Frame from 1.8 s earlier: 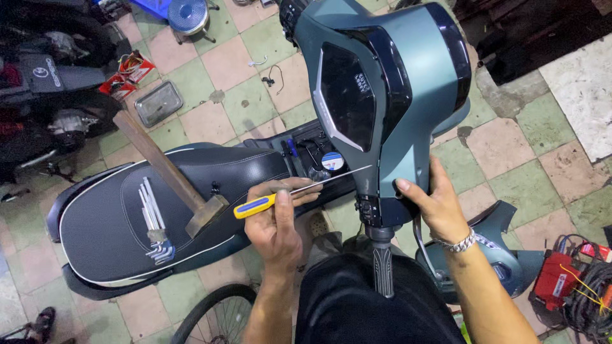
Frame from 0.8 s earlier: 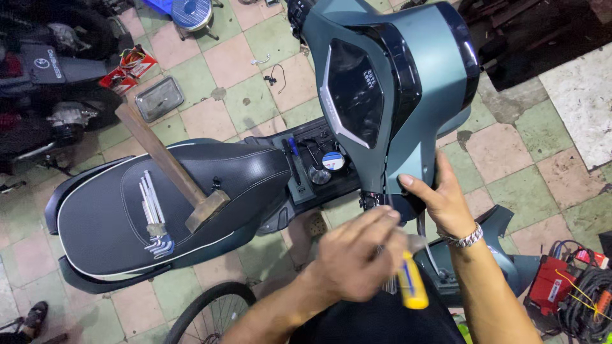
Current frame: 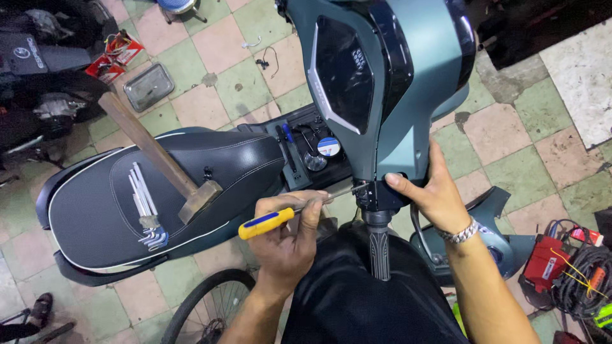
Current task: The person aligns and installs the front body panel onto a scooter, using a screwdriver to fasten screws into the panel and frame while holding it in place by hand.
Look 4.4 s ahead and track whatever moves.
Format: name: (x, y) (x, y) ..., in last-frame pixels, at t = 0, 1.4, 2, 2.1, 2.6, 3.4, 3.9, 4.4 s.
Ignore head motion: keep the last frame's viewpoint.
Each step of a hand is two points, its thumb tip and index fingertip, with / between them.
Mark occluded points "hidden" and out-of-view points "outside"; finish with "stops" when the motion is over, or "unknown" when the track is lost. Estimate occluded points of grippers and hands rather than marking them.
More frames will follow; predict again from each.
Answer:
yellow and blue screwdriver: (290, 213) (329, 168) (338, 160) (338, 158) (296, 57) (275, 69) outside outside
teal scooter handlebar assembly: (382, 76) (375, 76) (380, 77) (380, 74) (384, 66) (375, 65) (393, 61) (398, 63)
left hand: (320, 205)/(304, 201) (357, 190)/(349, 155) (369, 180)/(367, 154) (370, 178)/(368, 152) (313, 56)/(310, 71) (281, 65)/(277, 70) outside outside
right hand: (388, 178)/(415, 132) (377, 200)/(405, 140) (387, 173)/(413, 132) (384, 175)/(411, 130) (389, 91)/outside (389, 87)/outside (385, 83)/outside (376, 84)/(403, 9)

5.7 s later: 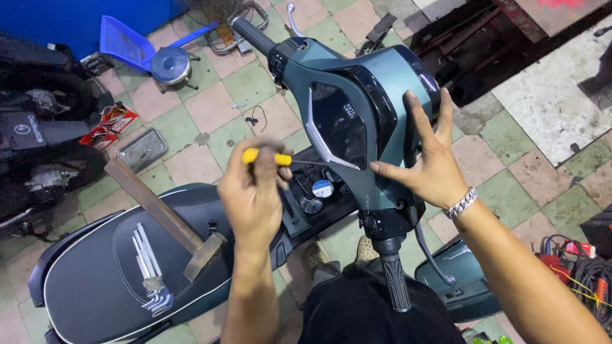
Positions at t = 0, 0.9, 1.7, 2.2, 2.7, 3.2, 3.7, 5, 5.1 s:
yellow and blue screwdriver: (285, 160) (461, 223) (291, 122) (290, 110) (304, 115) (278, 168) (511, 191) outside outside
teal scooter handlebar assembly: (371, 124) (370, 124) (364, 123) (367, 135) (378, 136) outside stops
left hand: (268, 151)/(277, 146) (463, 218)/(456, 201) (309, 105)/(300, 108) (309, 96)/(315, 99) (314, 94)/(326, 99) (303, 160)/(306, 157) (578, 245)/(564, 229) outside outside
right hand: (374, 171)/(408, 94) (363, 170)/(406, 95) (365, 130)/(392, 69) (330, 85)/(354, 92) (333, 80)/(349, 88) unknown

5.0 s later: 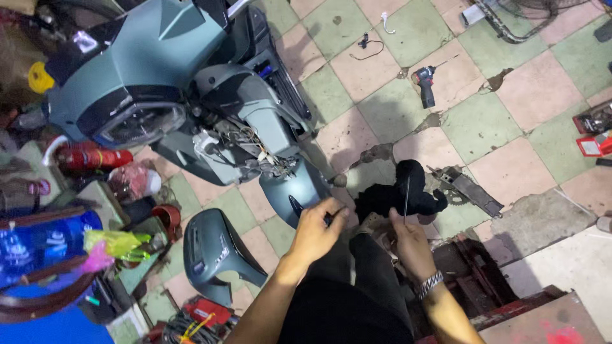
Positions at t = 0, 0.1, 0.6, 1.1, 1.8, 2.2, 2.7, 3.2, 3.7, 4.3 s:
yellow and blue screwdriver: (404, 218) (413, 211) (443, 168) (389, 97) (304, 69) (269, 50) hidden hidden hidden hidden
teal scooter handlebar assembly: (139, 72) (139, 72) (139, 72) (139, 72) (139, 72) (139, 72) (188, 81) (166, 82) (156, 81) (167, 59)
left hand: (345, 210)/(343, 207) (347, 209)/(344, 206) (370, 172)/(365, 174) (336, 120)/(329, 124) (286, 77)/(275, 71) (255, 95)/(242, 99) (209, 116)/(196, 124) (192, 132)/(179, 138) (197, 125)/(179, 124) (220, 88)/(212, 85)
right hand: (394, 210)/(375, 226) (400, 205)/(383, 223) (429, 168)/(417, 193) (372, 85)/(371, 118) (286, 71)/(283, 76) (246, 60)/(241, 59) (196, 98)/(185, 95) (196, 96)/(175, 89) (230, 91)/(210, 77) (201, 30)/outside

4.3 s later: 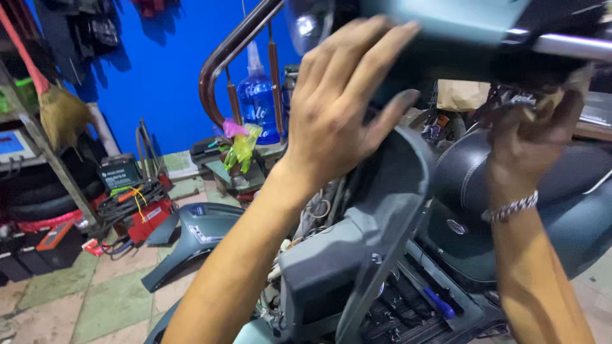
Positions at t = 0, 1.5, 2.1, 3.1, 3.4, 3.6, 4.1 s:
yellow and blue screwdriver: hidden (508, 134) (531, 98) hidden hidden hidden outside
teal scooter handlebar assembly: (435, 33) (436, 34) (420, 5) (366, 13) (383, 56) (387, 60) outside
left hand: (398, 92)/(393, 37) (529, 108)/outside (424, 100)/outside outside (354, 52)/(294, 14) (370, 136)/(299, 91) outside
right hand: (505, 105)/(562, 80) (479, 115)/(515, 77) (479, 89)/(526, 52) (387, 124)/(389, 107) (394, 136)/(403, 128) (397, 190)/(400, 188) outside

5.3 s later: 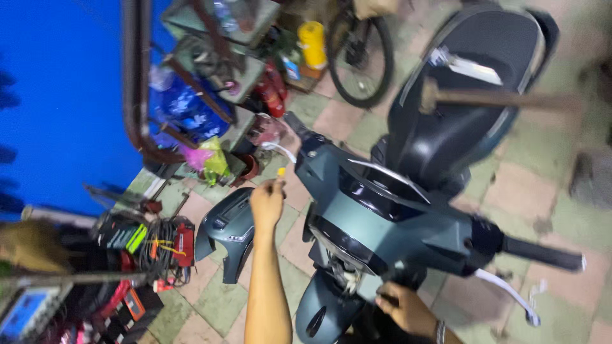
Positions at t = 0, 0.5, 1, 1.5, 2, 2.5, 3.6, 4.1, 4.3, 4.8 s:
yellow and blue screwdriver: (281, 176) (394, 320) (494, 311) (512, 260) (503, 193) (517, 204) (351, 330) (326, 284) (318, 269) (287, 252)
teal scooter handlebar assembly: (382, 210) (382, 210) (382, 210) (382, 210) (390, 201) (392, 202) (408, 190) (391, 203) (398, 203) (382, 205)
left hand: (280, 179)/(282, 185) (388, 337)/(384, 315) (499, 341)/(492, 338) (531, 279)/(517, 281) (524, 199)/(506, 190) (534, 209)/(516, 199) (314, 342)/(312, 337) (306, 157)/(323, 158) (313, 154)/(331, 158) (308, 166)/(323, 166)
right hand: (377, 300)/(376, 292) (367, 325)/(368, 315) outside outside/(585, 255) outside/(588, 203) (603, 207)/(554, 210) (345, 327)/(342, 335) (317, 280)/(317, 281) (310, 263)/(310, 264) (282, 245)/(282, 246)

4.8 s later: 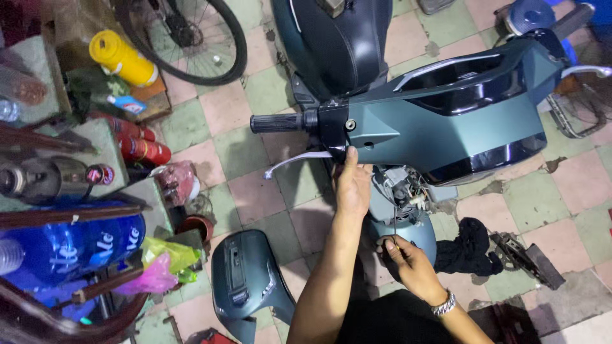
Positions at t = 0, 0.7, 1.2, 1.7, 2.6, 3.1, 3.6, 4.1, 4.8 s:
yellow and blue screwdriver: (396, 245) (365, 221) (341, 204) (325, 182) hidden hidden hidden hidden (372, 163)
teal scooter handlebar assembly: (459, 115) (461, 122) (445, 137) (334, 126) (352, 141) (357, 137) (368, 138) (390, 129) (391, 135)
left hand: (350, 151)/(357, 137) (345, 163)/(342, 152) (331, 160)/(331, 152) (327, 113)/(320, 94) (349, 130)/(338, 107) (354, 130)/(339, 103) (363, 133)/(360, 102) (385, 136)/(383, 120) (385, 127)/(391, 105)
right hand: (386, 245)/(380, 245) (344, 240)/(342, 233) (344, 192)/(348, 176) (329, 168)/(344, 173) (353, 148)/(376, 166) (366, 151)/(371, 164) (371, 149)/(387, 151) (392, 149)/(402, 159) (389, 151)/(385, 148)

